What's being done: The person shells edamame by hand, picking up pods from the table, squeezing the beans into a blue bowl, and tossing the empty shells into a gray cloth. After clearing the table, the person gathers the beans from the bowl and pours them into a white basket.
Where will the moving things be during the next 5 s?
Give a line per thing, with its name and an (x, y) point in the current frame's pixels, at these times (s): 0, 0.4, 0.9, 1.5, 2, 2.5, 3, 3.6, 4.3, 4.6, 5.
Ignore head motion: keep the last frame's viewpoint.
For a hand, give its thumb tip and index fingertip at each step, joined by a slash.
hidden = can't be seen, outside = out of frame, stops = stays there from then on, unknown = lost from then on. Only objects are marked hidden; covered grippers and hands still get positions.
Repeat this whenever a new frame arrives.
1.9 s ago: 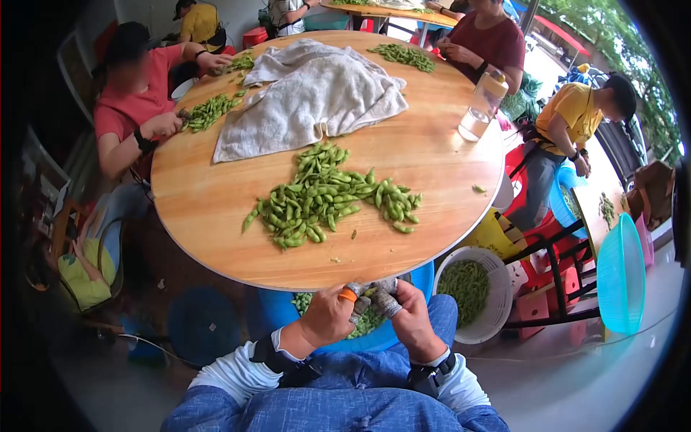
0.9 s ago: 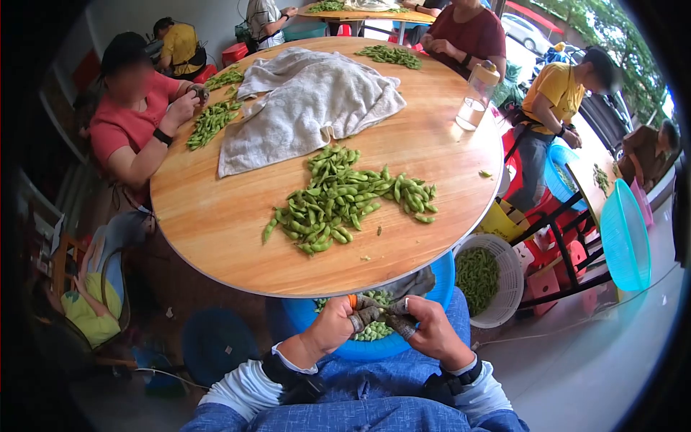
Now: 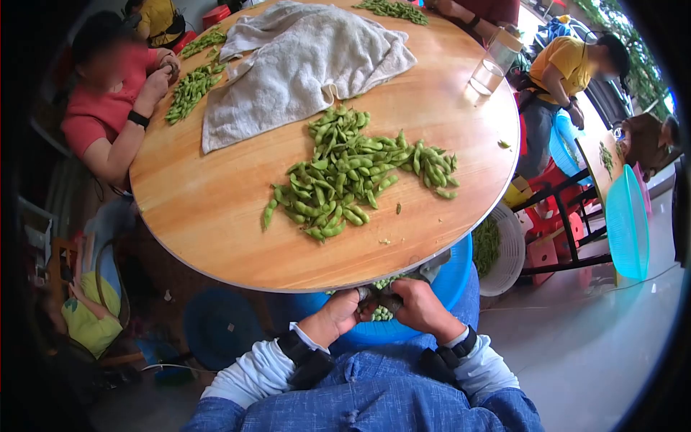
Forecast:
green edamame pod: (380, 294) (382, 298) (425, 299) (435, 295) (439, 294) (437, 287) (433, 285) (453, 278) hidden hidden hidden
green edamame pod: hidden hidden hidden hidden hidden hidden hidden hidden (416, 186) (445, 261) (444, 275)
left hand: (373, 287)/(375, 287) (370, 299)/(375, 293) (423, 302)/(419, 299) (436, 300)/(430, 293) (437, 304)/(434, 291) (434, 295)/(434, 282) (428, 290)/(425, 280) (419, 304)/(420, 292) (430, 198)/(426, 181) (449, 268)/(440, 253) (415, 297)/(424, 272)
right hand: (391, 303)/(394, 298) (388, 298)/(383, 297) (432, 303)/(423, 297) (446, 299)/(432, 296) (449, 297)/(434, 294) (452, 293)/(436, 288) (442, 289)/(435, 284) (456, 276)/(454, 269) (472, 274)/(467, 258) (460, 272)/(450, 253) (469, 280)/(455, 272)

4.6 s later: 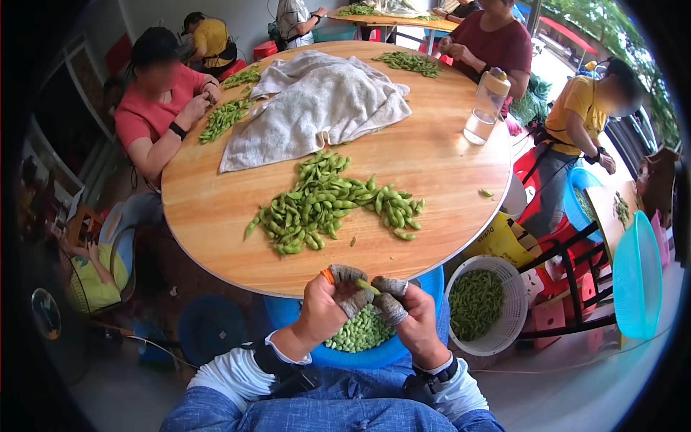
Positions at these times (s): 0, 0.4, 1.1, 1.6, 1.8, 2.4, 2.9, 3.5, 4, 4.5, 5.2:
green edamame pod: (367, 286) (371, 303) (371, 310) (366, 303) (368, 311) (353, 309) (357, 310) (447, 288) hidden hidden hidden
green edamame pod: hidden hidden hidden hidden hidden hidden hidden hidden (354, 280) (365, 318) (363, 316)
left hand: (368, 293)/(362, 277) (344, 318)/(357, 298) (356, 324)/(359, 314) (351, 310)/(368, 315) (367, 325)/(366, 310) (348, 302)/(359, 309) (357, 315)/(364, 318) (337, 253)/(324, 245) (357, 280)/(353, 293) (359, 330)/(366, 327) (363, 323)/(364, 311)
right hand: (381, 301)/(378, 282) (389, 311)/(380, 301) (386, 307)/(377, 302) (381, 310)/(372, 298) (377, 315)/(368, 305) (370, 324)/(363, 310) (367, 322)/(364, 313) (458, 296)/(462, 283) (386, 307)/(380, 293) (377, 323)/(365, 312) (375, 316)/(367, 305)

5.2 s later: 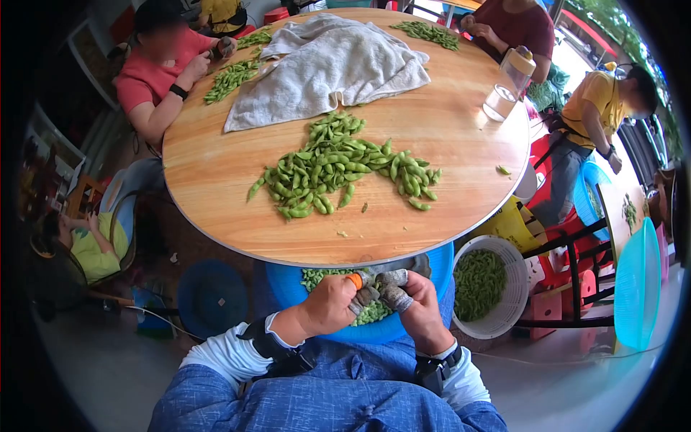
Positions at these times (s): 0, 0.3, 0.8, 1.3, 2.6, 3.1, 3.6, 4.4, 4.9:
green edamame pod: hidden hidden hidden hidden (375, 267) (376, 285) stops
left hand: (372, 298)/(373, 284) (367, 287)/(373, 287) (367, 294)/(371, 289) (361, 293)/(371, 284) (367, 265)/(361, 276) (368, 280)/(361, 291) (371, 289)/(364, 297) stops
right hand: (385, 291)/(378, 278) (386, 293)/(379, 281) (381, 295)/(378, 286) (377, 305)/(370, 290) (385, 278)/(374, 262) (388, 291)/(377, 279) (393, 299)/(380, 282) stops

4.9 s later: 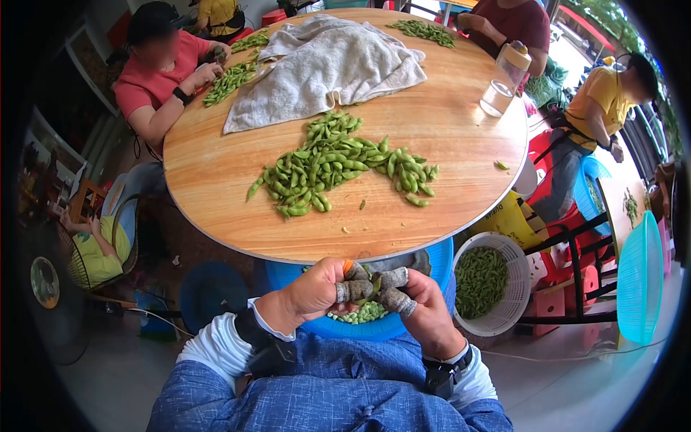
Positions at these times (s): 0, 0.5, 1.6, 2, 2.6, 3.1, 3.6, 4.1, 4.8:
left hand: (370, 287)/(364, 295) (382, 292)/(378, 285) (352, 294)/(354, 283) (363, 292)/(355, 287) (376, 296)/(376, 285) (368, 284)/(376, 274) (359, 287)/(363, 286) (358, 294)/(367, 287) (330, 207)/(316, 202)
right hand: (387, 295)/(374, 278) (391, 288)/(383, 272) (390, 287)/(381, 273) (387, 289)/(379, 276) (386, 290)/(378, 277) (382, 291)/(376, 277) (371, 293)/(369, 284) (366, 294)/(362, 288) (350, 281)/(342, 267)

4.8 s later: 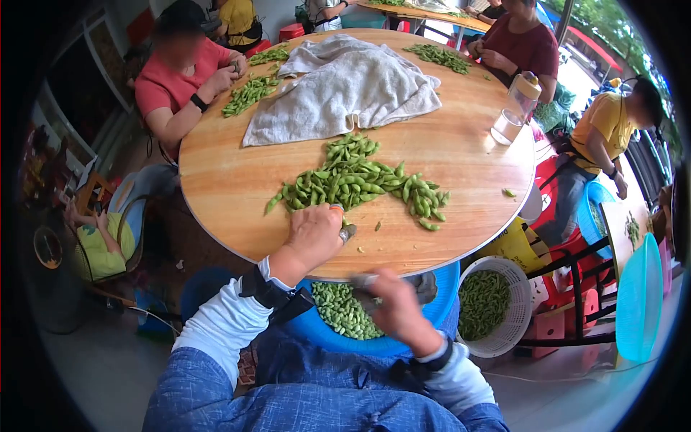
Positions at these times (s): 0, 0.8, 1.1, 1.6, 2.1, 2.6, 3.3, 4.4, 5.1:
green edamame pod: hidden (383, 288) (392, 293) (393, 300) (387, 300) (378, 300) (375, 301) hidden hidden
green edamame pod: hidden (313, 230) (313, 230) (313, 230) (313, 230) (313, 230) (313, 230) (328, 220) (370, 291)
left hand: (348, 226)/(334, 221) (376, 295)/(378, 276) (382, 300)/(387, 295) (386, 303)/(382, 304) (376, 310)/(378, 295) (370, 283)/(382, 296) (365, 306)/(369, 304) (332, 225)/(321, 223) (365, 286)/(358, 297)
right hand: (365, 298)/(358, 284) (401, 289)/(391, 274) (405, 296)/(398, 280) (405, 305)/(396, 295) (396, 306)/(388, 296) (393, 308)/(383, 296) (383, 320)/(391, 316) (423, 278)/(422, 270) (384, 295)/(375, 290)

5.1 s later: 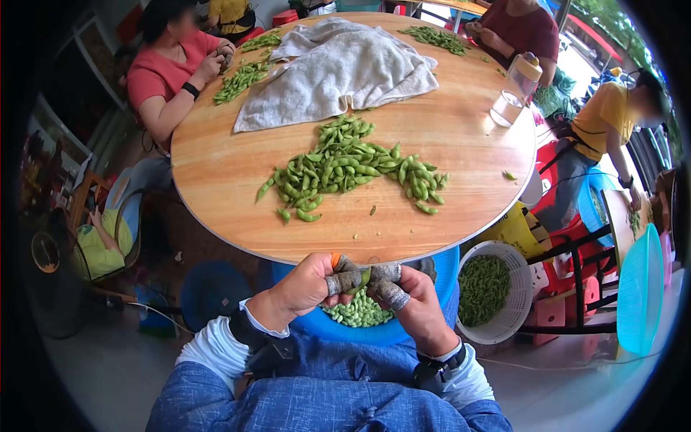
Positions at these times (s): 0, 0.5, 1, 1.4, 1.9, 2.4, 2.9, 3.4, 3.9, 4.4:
green edamame pod: (364, 280) (369, 289) (373, 280) (368, 287) (368, 292) (362, 287) (476, 246) hidden hidden hidden
green edamame pod: (309, 217) (309, 217) (309, 217) (309, 217) (309, 217) (309, 217) (309, 217) (338, 242) (373, 273) (376, 289)
left hand: (359, 273)/(353, 285) (364, 288)/(360, 293) (364, 292)/(360, 278) (354, 277)/(369, 282) (359, 300)/(362, 300) (355, 298)/(370, 288) (302, 232)/(301, 219) (332, 249)/(330, 237) (367, 281)/(365, 274) (376, 300)/(376, 296)
right hand: (378, 284)/(369, 278) (381, 294)/(371, 283) (383, 283)/(375, 275) (378, 295)/(368, 281) (376, 302)/(369, 295) (374, 289)/(370, 286) (491, 263)/(488, 257) (375, 280)/(373, 259) (386, 289)/(378, 276) (386, 298)/(378, 292)

